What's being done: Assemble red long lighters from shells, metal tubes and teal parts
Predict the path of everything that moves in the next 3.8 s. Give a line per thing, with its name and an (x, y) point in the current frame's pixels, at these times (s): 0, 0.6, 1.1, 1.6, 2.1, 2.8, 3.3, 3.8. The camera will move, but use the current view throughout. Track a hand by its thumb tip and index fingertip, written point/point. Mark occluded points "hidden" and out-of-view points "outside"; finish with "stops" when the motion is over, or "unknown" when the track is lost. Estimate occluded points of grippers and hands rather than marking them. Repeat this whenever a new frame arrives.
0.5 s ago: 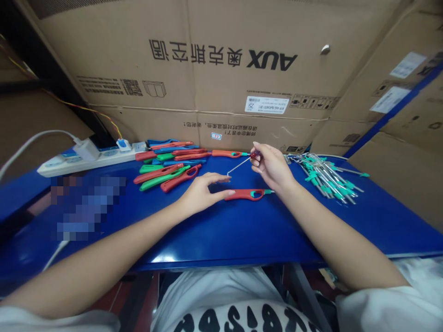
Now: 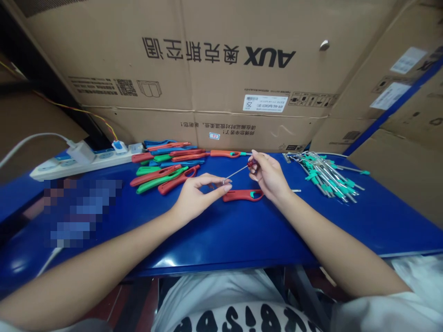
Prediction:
red long lighter: (249, 195) (249, 195) (248, 195) (247, 195) (244, 195) (241, 196) stops
small screwdriver: (246, 166) (247, 167) (243, 175) (242, 174) (239, 171) (237, 174) stops
tiny screw: (226, 180) (225, 185) (232, 192) (232, 193) (230, 193) (229, 194) hidden hidden
left hand: (230, 188)/(230, 184) (229, 188)/(230, 188) (233, 200)/(231, 202) (235, 200)/(233, 201) (233, 199)/(232, 199) (229, 204)/(233, 191) (229, 205)/(233, 194) (231, 205)/(233, 197)
right hand: (251, 149)/(251, 161) (253, 148)/(252, 163) (239, 163)/(242, 169) (244, 169)/(236, 152) (236, 178)/(230, 151) (233, 174)/(232, 152) (233, 178)/(229, 155) (231, 180)/(227, 158)

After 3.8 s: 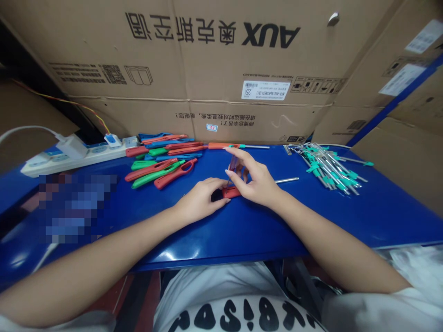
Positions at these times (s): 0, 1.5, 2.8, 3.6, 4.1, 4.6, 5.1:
right hand: (229, 174)/(224, 150) (229, 174)/(220, 160) (228, 171)/(226, 159) (228, 172)/(225, 161) (228, 171)/(222, 161) (231, 166)/(221, 153) (231, 164)/(221, 158)

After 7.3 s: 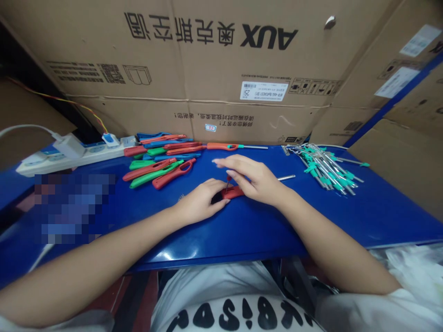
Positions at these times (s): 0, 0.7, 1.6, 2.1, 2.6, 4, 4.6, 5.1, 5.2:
red long lighter: (239, 192) (239, 191) (240, 191) (237, 193) (229, 195) (234, 184) (233, 163) (232, 151) (232, 151)
small screwdriver: (229, 177) (229, 175) (229, 174) (228, 178) (225, 186) (265, 141) (288, 151) stops
left hand: (229, 200)/(233, 191) (229, 200)/(234, 191) (229, 200)/(234, 191) (229, 200)/(232, 194) (231, 200)/(234, 194) (215, 195)/(221, 184) (220, 164)/(220, 163) (220, 154)/(220, 153) (220, 154)/(220, 153)
right hand: (232, 174)/(214, 166) (228, 171)/(220, 166) (232, 167)/(218, 164) (226, 172)/(218, 171) (220, 174)/(216, 173) (262, 140)/(260, 138) (287, 152)/(282, 149) stops

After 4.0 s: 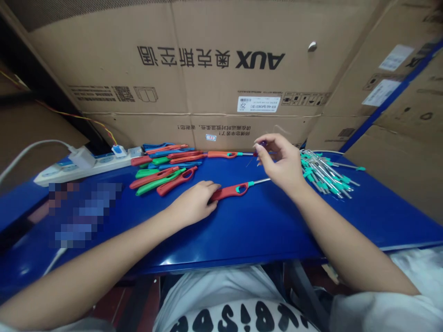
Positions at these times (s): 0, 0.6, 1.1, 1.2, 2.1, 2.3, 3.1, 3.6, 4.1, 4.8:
red long lighter: (234, 190) (233, 170) (232, 159) stops
small screwdriver: (260, 149) (286, 157) (286, 158) (286, 159) (280, 167) (280, 167) hidden hidden hidden hidden
left hand: (216, 201)/(222, 191) (220, 171)/(221, 170) (220, 162)/(220, 161) (220, 162)/(220, 161) (226, 161)/(227, 157) (227, 161)/(226, 158) (208, 156)/(206, 154) (178, 163)/(183, 162) (177, 163)/(182, 157) (179, 160)/(181, 160)
right hand: (257, 149)/(255, 147) (283, 159)/(278, 156) (283, 160)/(278, 156) (282, 161)/(278, 156) (277, 173)/(274, 165) (276, 174)/(273, 165) (280, 172)/(277, 166) (267, 168)/(264, 163) (264, 169)/(260, 165) (262, 170)/(258, 166)

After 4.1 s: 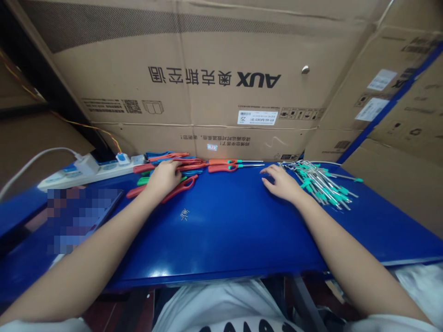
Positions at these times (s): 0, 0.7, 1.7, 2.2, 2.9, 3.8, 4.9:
red lighter shell half: (194, 167) (191, 166) (231, 194) (230, 194) (234, 193) stops
red lighter shell half: (194, 164) (191, 163) (231, 196) (237, 214) (236, 211) (233, 205) (234, 205)
left hand: (178, 171)/(184, 166) (181, 168)/(183, 168) (221, 202)/(226, 192) (220, 201)/(221, 186) (230, 220)/(229, 209) (225, 211)/(225, 206) (225, 212)/(225, 207)
right hand: (263, 179)/(260, 174) (261, 180)/(258, 176) (245, 199)/(249, 195) (244, 201)/(251, 202) (279, 173)/(282, 175) (300, 180)/(303, 175) (291, 182)/(294, 182)

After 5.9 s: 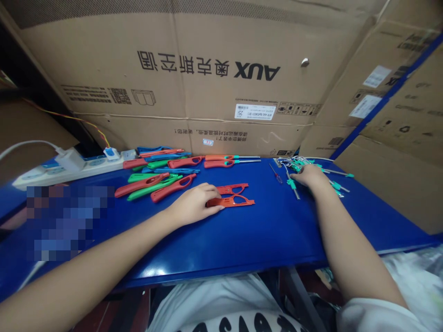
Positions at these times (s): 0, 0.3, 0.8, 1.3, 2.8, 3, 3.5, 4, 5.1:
red lighter shell half: (230, 201) (230, 201) (230, 200) (221, 200) (222, 201) stops
metal tube with white wire: hidden (297, 172) (304, 160) (256, 163) (244, 199) (244, 202) stops
left hand: (223, 207)/(222, 202) (223, 207)/(223, 203) (222, 207)/(222, 202) (213, 207)/(211, 200) (215, 197)/(222, 197) (216, 198)/(220, 198) (217, 204)/(220, 200) (218, 201)/(222, 199) (216, 202)/(215, 205)
right hand: (289, 175)/(297, 179) (287, 177)/(292, 179) (300, 165)/(300, 164) (259, 170)/(259, 168) (247, 203)/(247, 201) (248, 204)/(249, 203) (247, 202)/(249, 202) (249, 200)/(250, 201) (248, 204)/(250, 204)

